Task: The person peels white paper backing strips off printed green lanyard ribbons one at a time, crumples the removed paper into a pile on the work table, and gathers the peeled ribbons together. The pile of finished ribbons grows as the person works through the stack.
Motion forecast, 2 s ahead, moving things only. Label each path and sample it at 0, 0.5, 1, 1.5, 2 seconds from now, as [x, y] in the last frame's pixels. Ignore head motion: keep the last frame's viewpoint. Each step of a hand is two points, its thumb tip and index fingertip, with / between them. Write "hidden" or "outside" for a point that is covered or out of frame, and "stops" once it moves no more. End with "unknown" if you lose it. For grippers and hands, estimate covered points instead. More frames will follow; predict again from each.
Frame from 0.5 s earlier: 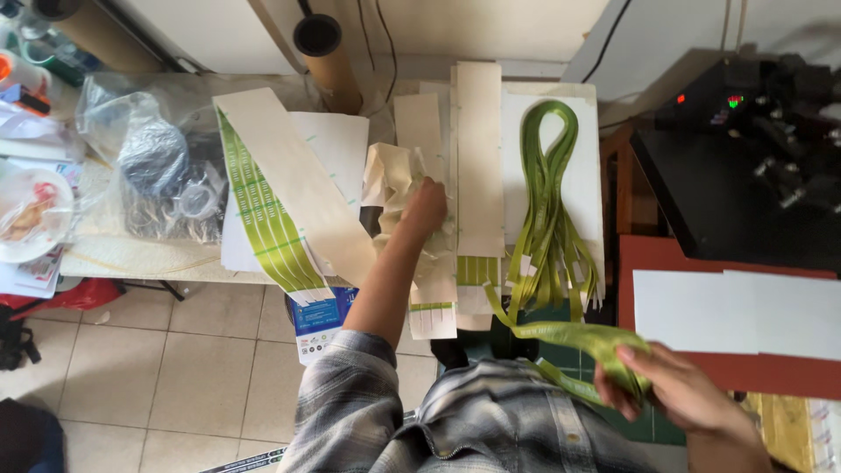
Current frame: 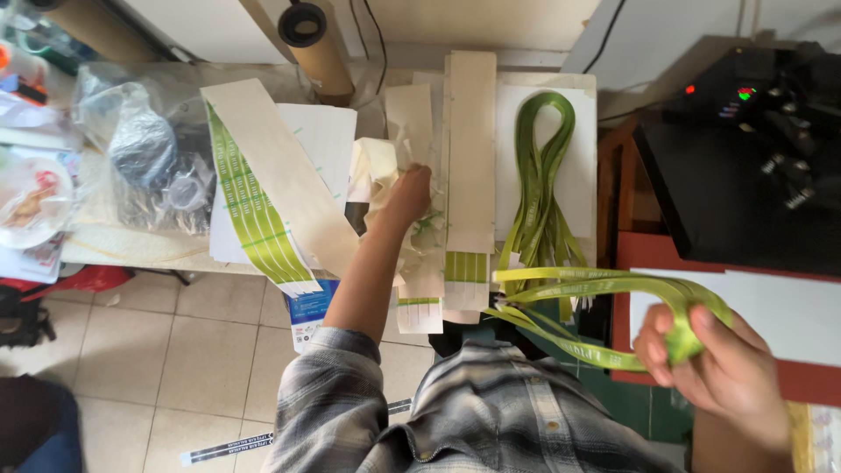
bunch of green lanyard ribbons: [664, 309] [619, 262] [593, 250] [600, 264] [599, 291]
left hand: [422, 183]/[430, 171] [427, 183]/[424, 172] [574, 258]/[620, 200] [561, 270]/[548, 267] [586, 336]/[615, 255]
right hand: [702, 309]/[664, 330] [634, 254]/[610, 277] [636, 289]/[601, 293] [632, 272]/[608, 282] [631, 286]/[602, 308]

